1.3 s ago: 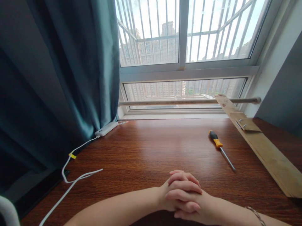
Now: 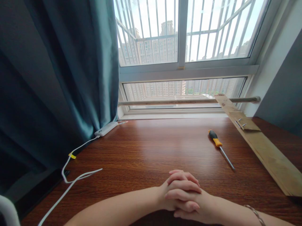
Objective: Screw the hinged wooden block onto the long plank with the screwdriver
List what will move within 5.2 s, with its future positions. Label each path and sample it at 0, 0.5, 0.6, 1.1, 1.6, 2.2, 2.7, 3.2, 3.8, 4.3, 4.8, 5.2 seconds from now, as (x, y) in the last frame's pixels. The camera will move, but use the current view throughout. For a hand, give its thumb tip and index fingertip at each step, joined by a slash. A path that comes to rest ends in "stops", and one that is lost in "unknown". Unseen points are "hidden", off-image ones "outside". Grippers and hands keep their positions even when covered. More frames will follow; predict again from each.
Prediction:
left hand: (188, 169)/(177, 166) (191, 173)/(183, 168) (191, 171)/(181, 167) (189, 169)/(177, 165) (189, 168)/(175, 166) (189, 169)/(175, 165) (188, 167)/(176, 165) (188, 170)/(179, 167) (197, 183)/(188, 173) (190, 169)/(178, 164) (187, 167)/(177, 165) (193, 176)/(184, 170)

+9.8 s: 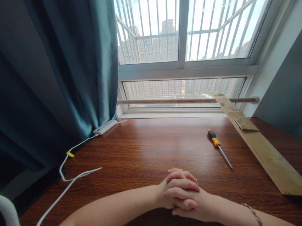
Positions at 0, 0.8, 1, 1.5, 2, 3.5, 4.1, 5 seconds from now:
left hand: (186, 165)/(177, 164) (186, 168)/(175, 164) (186, 168)/(177, 164) (187, 169)/(175, 164) (184, 167)/(173, 165) (187, 167)/(174, 164) (188, 172)/(177, 169) (191, 176)/(181, 167)

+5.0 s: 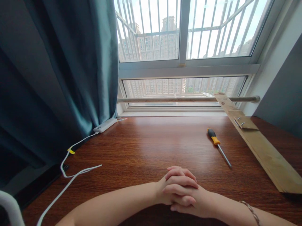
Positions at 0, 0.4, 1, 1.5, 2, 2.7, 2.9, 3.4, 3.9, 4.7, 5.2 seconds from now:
left hand: (190, 173)/(180, 165) (186, 171)/(178, 164) (187, 176)/(179, 167) (188, 168)/(176, 162) (188, 168)/(177, 162) (188, 166)/(176, 162) (189, 167)/(176, 163) (187, 169)/(176, 163) (192, 176)/(182, 165) (188, 180)/(181, 168) (192, 180)/(183, 167)

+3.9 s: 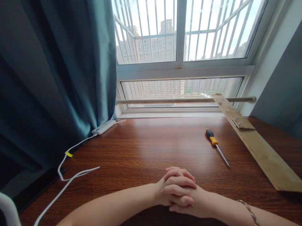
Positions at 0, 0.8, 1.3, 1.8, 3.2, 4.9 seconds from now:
long wooden plank: (252, 139) (252, 139) (252, 139) (252, 139) (252, 139) (244, 134)
small wooden block with screws: (243, 123) (243, 123) (243, 123) (243, 123) (243, 123) (236, 119)
left hand: (190, 176)/(181, 166) (187, 181)/(179, 168) (190, 180)/(182, 167) (188, 179)/(182, 167) (180, 174)/(180, 165) (249, 157)/(238, 150)
right hand: (171, 214)/(160, 195) (170, 214)/(160, 195) (170, 215)/(160, 195) (172, 214)/(161, 196) (173, 198)/(162, 167) (251, 141)/(243, 144)

